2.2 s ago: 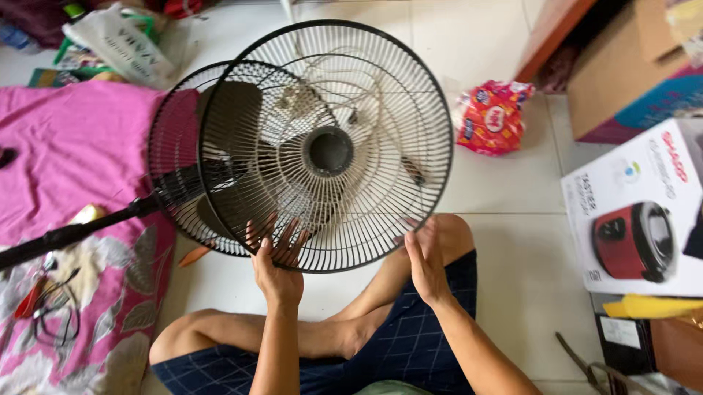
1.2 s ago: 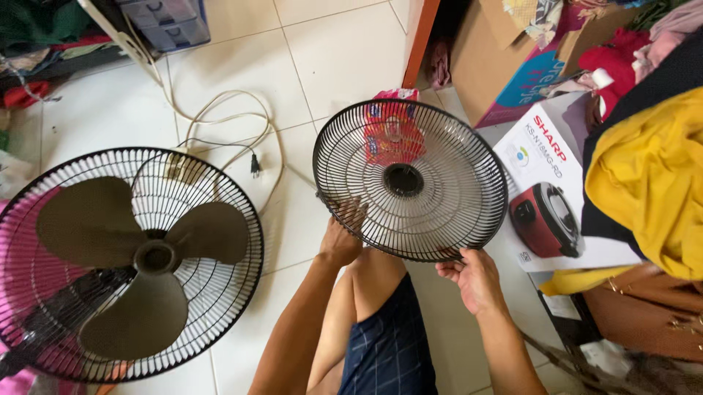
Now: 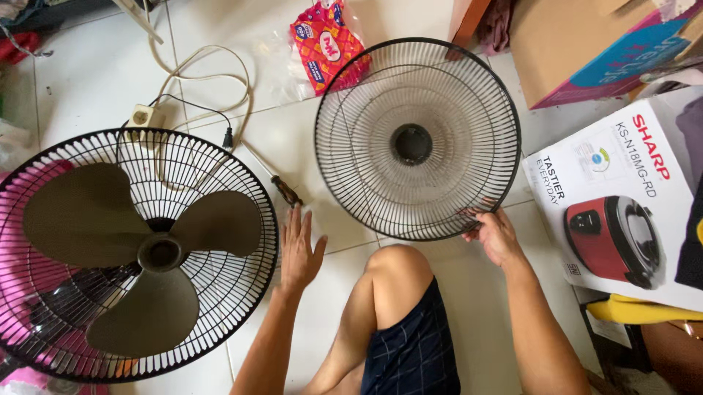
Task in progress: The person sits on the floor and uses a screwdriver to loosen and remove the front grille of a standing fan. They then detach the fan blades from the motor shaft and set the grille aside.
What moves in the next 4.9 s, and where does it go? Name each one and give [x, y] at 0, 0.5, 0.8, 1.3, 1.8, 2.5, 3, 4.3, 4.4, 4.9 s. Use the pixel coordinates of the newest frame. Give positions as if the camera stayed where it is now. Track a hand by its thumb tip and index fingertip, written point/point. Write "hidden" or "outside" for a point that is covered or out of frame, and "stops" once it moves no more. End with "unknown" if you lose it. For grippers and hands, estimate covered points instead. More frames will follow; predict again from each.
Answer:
round black wire front grille: [414, 142] [433, 158] [436, 167] [419, 190] stops
dark three-blade fan propeller: [160, 253] [160, 253] [160, 253] [160, 253] [160, 253] [178, 267] [196, 284] [209, 276] stops
black standing fan with rear grille: [82, 298] [82, 298] [82, 298] [82, 298] [82, 298] [106, 294] [125, 316] stops
dark-handled screwdriver: [282, 187] [282, 187] [282, 187] [282, 187] [304, 221] [325, 230] stops
left hand: [324, 238]/[308, 212] [279, 312]/[274, 295] [254, 334]/[247, 347] [159, 357]/[146, 367] [143, 360]/[100, 364] [137, 370]/[107, 360] [186, 353]/[132, 343] [215, 295]/[193, 264] [215, 293]/[191, 263] [213, 289]/[191, 262]
right hand: [479, 216]/[476, 204] [496, 221]/[492, 214] [499, 220]/[495, 217] [359, 223]/[358, 206] [309, 231]/[309, 212] [184, 273]/[191, 264] [212, 293]/[206, 281] [228, 275]/[227, 263] stops

